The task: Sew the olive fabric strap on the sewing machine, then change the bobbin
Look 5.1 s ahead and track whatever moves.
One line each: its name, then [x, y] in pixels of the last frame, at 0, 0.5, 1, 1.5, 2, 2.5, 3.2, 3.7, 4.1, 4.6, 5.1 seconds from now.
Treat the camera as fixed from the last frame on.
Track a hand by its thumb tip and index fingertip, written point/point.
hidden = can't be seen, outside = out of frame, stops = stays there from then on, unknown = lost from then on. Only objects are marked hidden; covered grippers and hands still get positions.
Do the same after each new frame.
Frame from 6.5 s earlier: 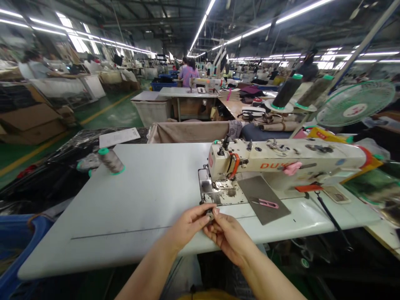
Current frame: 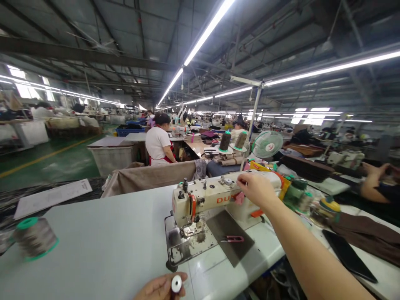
silver bobbin wound with thread: hidden hidden [169, 280] [167, 285] [172, 285] [169, 270] [170, 282] [168, 275] [168, 275] [167, 272] [171, 274]
right hand: [239, 180]/[238, 184] [228, 174]/[228, 178] [232, 173]/[231, 178] [233, 175]/[232, 180] [229, 177]/[230, 181] [227, 174]/[228, 179] [229, 176]/[230, 180] [229, 172]/[229, 177] [229, 173]/[229, 176] [228, 172]/[228, 175] [236, 178]/[238, 183]

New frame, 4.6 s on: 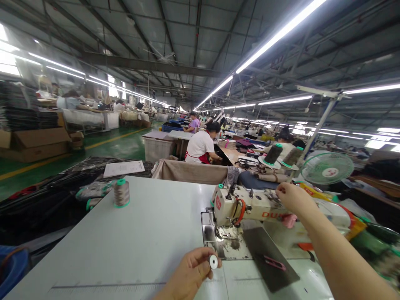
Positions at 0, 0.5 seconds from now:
right hand: [278, 189]/[276, 192] [287, 198]/[288, 204]

